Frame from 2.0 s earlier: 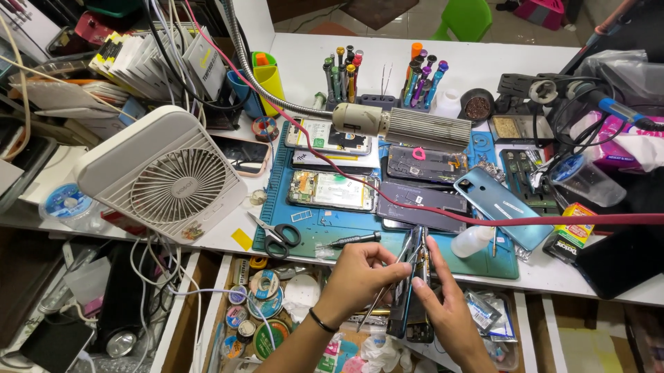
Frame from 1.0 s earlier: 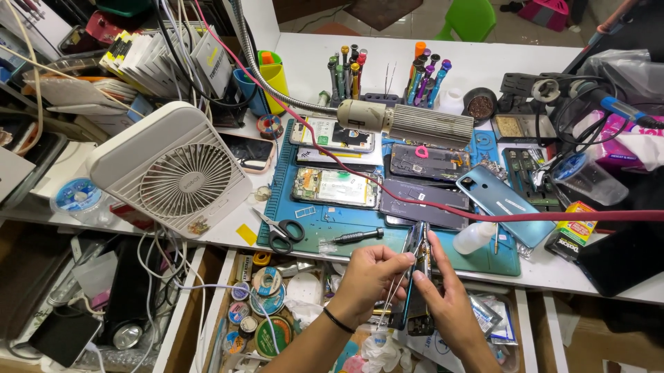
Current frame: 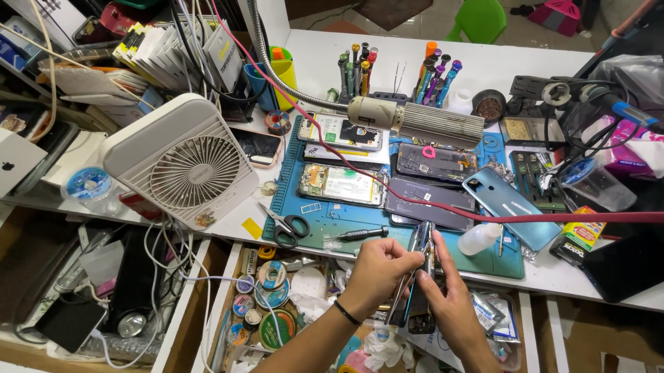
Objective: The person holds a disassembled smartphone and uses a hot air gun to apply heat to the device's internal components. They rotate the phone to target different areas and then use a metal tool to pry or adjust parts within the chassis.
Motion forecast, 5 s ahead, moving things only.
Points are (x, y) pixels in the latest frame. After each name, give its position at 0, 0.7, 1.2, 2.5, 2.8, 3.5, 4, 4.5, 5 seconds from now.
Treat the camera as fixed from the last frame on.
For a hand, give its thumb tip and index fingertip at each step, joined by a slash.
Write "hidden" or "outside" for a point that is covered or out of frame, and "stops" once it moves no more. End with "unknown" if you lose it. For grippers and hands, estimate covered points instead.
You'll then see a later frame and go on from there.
black disassembled smartphone: (417, 277) (416, 278) (418, 276) (405, 184) (407, 189) (415, 247) (417, 245) (419, 245) (419, 251)
metal tweezers: (399, 284) (395, 284) (383, 282) (373, 175) (372, 182) (382, 249) stops
left hand: (423, 254)/(405, 266) (420, 253)/(410, 263) (415, 304)/(399, 288) (402, 195)/(381, 196) (402, 208)/(387, 205) (407, 268)/(392, 258) (411, 273)/(392, 259) (410, 269)/(393, 263) (408, 278)/(389, 268)
right hand: (419, 270)/(436, 230) (419, 272)/(437, 232) (417, 270)/(435, 229) (411, 178)/(439, 151) (412, 189)/(441, 160) (409, 253)/(433, 209) (414, 249)/(434, 208) (419, 246)/(439, 210) (417, 257)/(445, 217)

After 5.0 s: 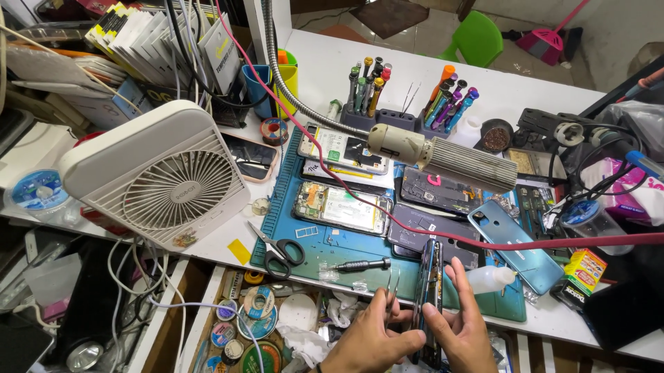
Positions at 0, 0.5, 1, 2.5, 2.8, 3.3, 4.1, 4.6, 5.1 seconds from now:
black disassembled smartphone: (431, 298) (429, 306) (430, 310) (434, 318) (432, 319) (430, 319) (440, 318) (449, 315) (449, 327)
metal tweezers: (392, 293) (394, 301) (395, 305) (396, 266) (391, 262) (397, 251) (395, 257) (391, 259) (388, 272)
left hand: (422, 335)/(397, 315) (426, 338)/(404, 322) (424, 344)/(409, 325) (387, 282)/(398, 258) (387, 276)/(391, 259) (389, 267)/(395, 249) (378, 273)/(398, 252) (372, 275)/(391, 254) (397, 284)/(386, 283)
right hand: (428, 304)/(456, 258) (429, 312)/(459, 267) (426, 316)/(461, 267) (432, 315)/(463, 267) (428, 315)/(464, 266) (428, 315)/(462, 266) (445, 313)/(461, 266) (461, 308)/(464, 265) (487, 334)/(461, 272)

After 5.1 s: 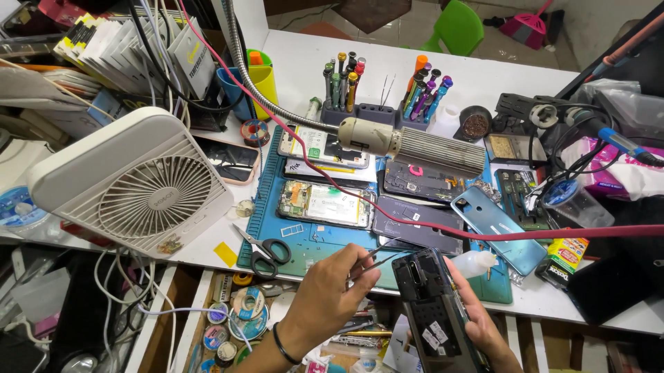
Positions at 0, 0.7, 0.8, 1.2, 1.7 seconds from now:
black disassembled smartphone: (434, 313) (420, 305) (421, 303) (423, 311) (423, 331)
metal tweezers: (368, 262) (394, 312) (398, 312) (410, 312) (370, 303)
left hand: (377, 273)/(367, 274) (450, 365)/(396, 292) (451, 363)/(395, 285) (450, 365)/(405, 326) (404, 321)/(383, 303)
right hand: (467, 317)/(445, 259) (442, 326)/(443, 275) (444, 323)/(443, 276) (459, 329)/(448, 290) (443, 342)/(446, 296)

